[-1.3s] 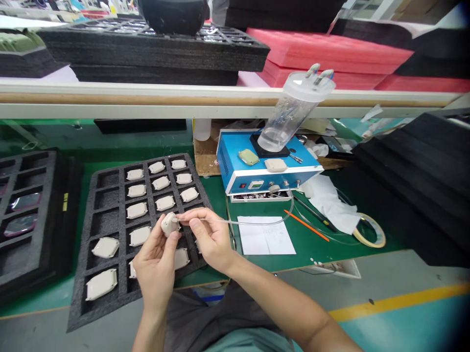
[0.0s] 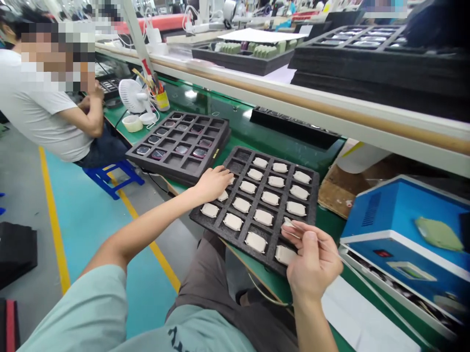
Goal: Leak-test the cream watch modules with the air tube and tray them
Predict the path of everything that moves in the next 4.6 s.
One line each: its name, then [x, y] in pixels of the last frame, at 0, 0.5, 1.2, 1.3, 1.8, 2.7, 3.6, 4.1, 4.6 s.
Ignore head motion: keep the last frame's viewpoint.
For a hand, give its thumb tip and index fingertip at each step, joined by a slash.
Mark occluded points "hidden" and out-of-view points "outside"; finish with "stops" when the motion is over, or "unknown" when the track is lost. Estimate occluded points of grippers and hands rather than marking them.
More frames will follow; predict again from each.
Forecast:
cream watch module: [143, 150] [144, 151] [282, 213] [282, 214] [280, 216] [274, 212] [270, 207] stops
clear air tube: [375, 291] [387, 297] [407, 305] [402, 300] [392, 289] [403, 291] [410, 295] stops
left hand: [231, 184]/[235, 181] [151, 145]/[151, 149] [294, 213]/[291, 205] [294, 215]/[292, 205] [290, 218]/[291, 205] [290, 215]/[287, 203] stops
right hand: [310, 230]/[300, 230] [322, 234]/[310, 233] [313, 226]/[307, 222] [311, 225]/[306, 222] [309, 225]/[305, 220] [310, 222]/[305, 218] [313, 218]/[305, 212] stops

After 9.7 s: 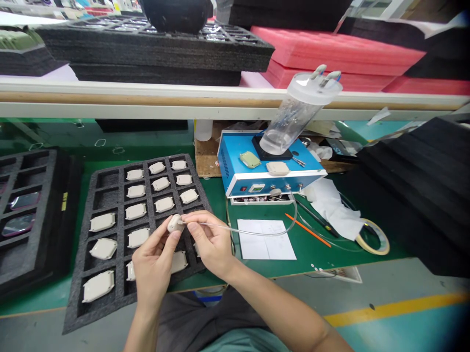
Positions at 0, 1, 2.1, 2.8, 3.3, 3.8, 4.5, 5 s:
cream watch module: [175, 224] [172, 226] [108, 201] stops
cream watch module: hidden hidden outside [180, 233] [180, 233] [180, 232] [176, 225] [176, 226]
clear air tube: [264, 234] [261, 236] [240, 245] [255, 240] [251, 239] [252, 239] [257, 226] [259, 229]
left hand: [180, 230]/[172, 217] [177, 233]/[173, 219] outside [177, 236]/[180, 225] [179, 238]/[180, 226] [180, 237]/[180, 225] [175, 231]/[171, 222] [176, 231]/[172, 221]
right hand: [190, 223]/[183, 224] [191, 226]/[184, 226] [192, 237]/[198, 233] [198, 229]/[194, 227] [194, 231]/[191, 228] [195, 231]/[190, 228] [189, 223]/[183, 222] [190, 224]/[182, 224]

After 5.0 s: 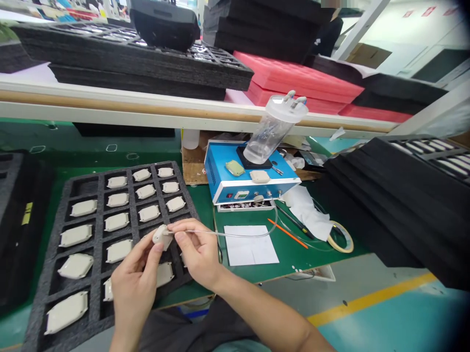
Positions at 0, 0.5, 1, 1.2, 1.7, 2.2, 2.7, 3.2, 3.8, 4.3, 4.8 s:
clear air tube: [245, 236] [245, 237] [244, 239] [243, 239] [243, 244] [242, 243] [245, 243] [247, 240] [245, 239] [245, 242] [244, 245]

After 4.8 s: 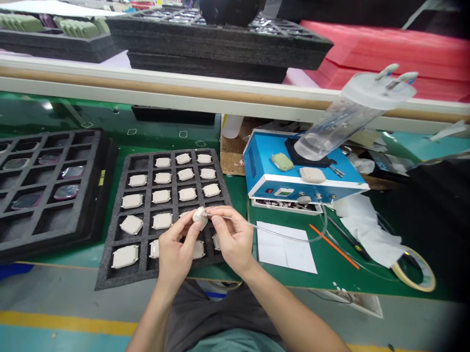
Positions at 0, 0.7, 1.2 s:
cream watch module: [200, 217] [200, 217] [140, 167]
clear air tube: [290, 238] [294, 247] [284, 290]
left hand: [201, 221]/[201, 211] [195, 223]/[198, 213] [142, 163]/[148, 160]
right hand: [214, 215]/[209, 215] [216, 222]/[211, 221] outside

